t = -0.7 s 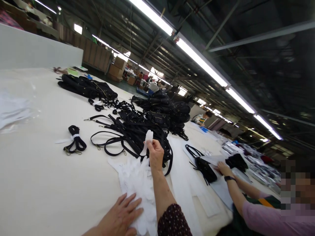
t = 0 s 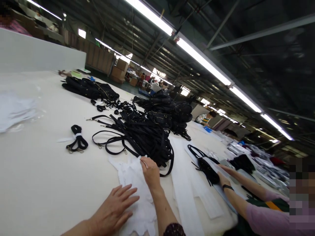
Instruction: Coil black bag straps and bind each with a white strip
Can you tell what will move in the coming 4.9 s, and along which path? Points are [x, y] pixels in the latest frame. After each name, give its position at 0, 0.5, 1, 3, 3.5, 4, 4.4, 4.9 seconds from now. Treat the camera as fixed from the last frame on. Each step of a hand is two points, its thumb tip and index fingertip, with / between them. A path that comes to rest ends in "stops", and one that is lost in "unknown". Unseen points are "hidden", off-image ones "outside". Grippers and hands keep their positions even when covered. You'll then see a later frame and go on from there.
black bag strap with clips: hidden hidden hidden hidden [153, 124] [103, 94] [82, 148] [73, 182]
left hand: [128, 214]/[138, 200] [128, 217]/[140, 207] [127, 220]/[140, 208] unknown
right hand: [142, 162]/[139, 160] [131, 152]/[129, 154] [124, 157]/[123, 160] [152, 152]/[154, 145] [155, 124]/[156, 120] [115, 95]/[109, 90] [81, 143]/[69, 139] [128, 161]/[123, 164]

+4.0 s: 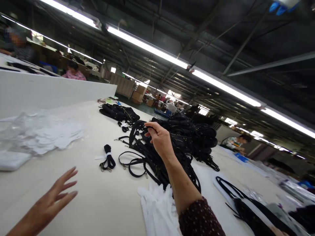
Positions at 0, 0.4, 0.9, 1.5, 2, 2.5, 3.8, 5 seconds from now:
black bag strap with clips: [140, 128] [122, 172] [110, 204] outside outside outside [70, 205] [62, 212]
left hand: [75, 184]/[74, 166] [103, 176]/[108, 161] [56, 224]/[73, 211] outside/[79, 230] outside outside outside outside
right hand: [149, 129]/[144, 125] [134, 172]/[125, 167] [157, 191]/[152, 194] outside [126, 210]/[118, 217] [109, 199]/[104, 205] [114, 209]/[115, 211] [111, 212]/[107, 210]

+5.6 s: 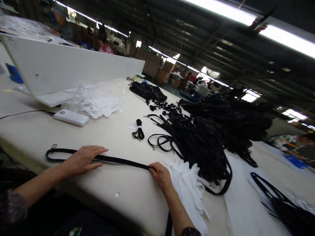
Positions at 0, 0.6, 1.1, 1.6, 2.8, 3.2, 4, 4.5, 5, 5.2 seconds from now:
black bag strap with clips: [121, 161] [133, 164] [126, 168] [122, 179] [126, 187] [129, 175] [129, 174] [125, 171] stops
left hand: [99, 161]/[106, 150] [114, 159]/[115, 159] [112, 160]/[114, 161] [118, 172]/[119, 177] [123, 180]/[124, 185] [127, 172]/[130, 176] [126, 172]/[127, 175] [120, 170]/[122, 171] stops
right hand: [151, 168]/[147, 166] [175, 192]/[168, 188] [182, 188]/[176, 192] [136, 169]/[127, 172] [159, 185]/[155, 178] [135, 166]/[131, 162] [137, 180]/[134, 175] [143, 178]/[141, 178] [149, 179]/[148, 182] [153, 179]/[152, 182]

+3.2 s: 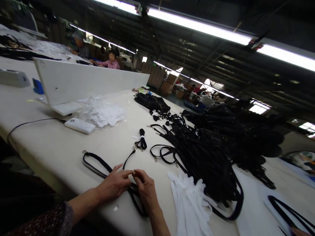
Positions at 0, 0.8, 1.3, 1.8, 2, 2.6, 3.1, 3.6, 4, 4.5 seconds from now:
black bag strap with clips: [129, 187] [129, 186] [126, 182] [126, 182] [126, 182] [130, 185] [129, 186] [127, 185] [125, 184] [117, 184]
left hand: [127, 185]/[130, 188] [127, 184]/[127, 187] [121, 181]/[123, 183] [121, 181]/[123, 183] [122, 181]/[123, 183] [120, 180]/[126, 179] [120, 181]/[126, 183] [120, 179]/[125, 182] [121, 179]/[124, 182] [117, 178]/[117, 180]
right hand: [136, 178]/[132, 173] [137, 194]/[134, 188] [143, 192]/[141, 192] [150, 194]/[149, 197] [154, 194]/[153, 198] [156, 197]/[150, 186] [141, 188]/[135, 179] [136, 196]/[132, 195] [133, 198]/[133, 198] [122, 188]/[127, 189]

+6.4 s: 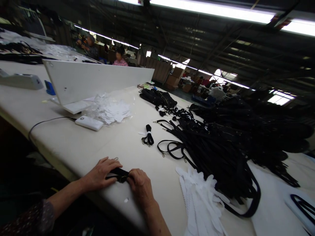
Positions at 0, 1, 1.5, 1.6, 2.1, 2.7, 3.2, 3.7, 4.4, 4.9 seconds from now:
black bag strap with clips: [121, 175] [126, 181] [128, 178] [129, 177] [131, 174] [139, 179] [134, 178] [126, 170] [123, 166] hidden
white strip: hidden hidden hidden hidden hidden [156, 185] [135, 193] [125, 191] [127, 179] hidden
black cable with yellow tag: [38, 123] [38, 123] [38, 123] [38, 123] [38, 123] [38, 123] [38, 123] [38, 123] [38, 123] [81, 117]
left hand: [115, 174]/[122, 166] [118, 177]/[124, 177] unknown
right hand: [129, 177]/[129, 176] [133, 185]/[134, 180] [176, 202]/[172, 197] [197, 213]/[188, 207] [202, 215]/[199, 219] [159, 187]/[158, 184] [133, 186]/[133, 186] [134, 183]/[134, 184] unknown

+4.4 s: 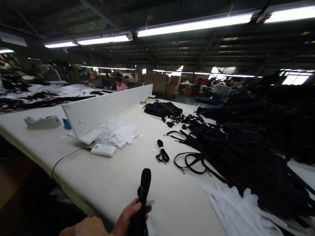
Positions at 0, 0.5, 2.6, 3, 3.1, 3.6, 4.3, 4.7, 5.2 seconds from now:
black bag strap with clips: [142, 197] hidden hidden [160, 189] [158, 195] [158, 210] [167, 206] [171, 210] [169, 209]
white strip: [149, 213] hidden hidden [168, 208] [164, 217] [164, 232] [175, 216] [172, 222] [171, 218]
black cable with yellow tag: [58, 163] [94, 149] [130, 174] stops

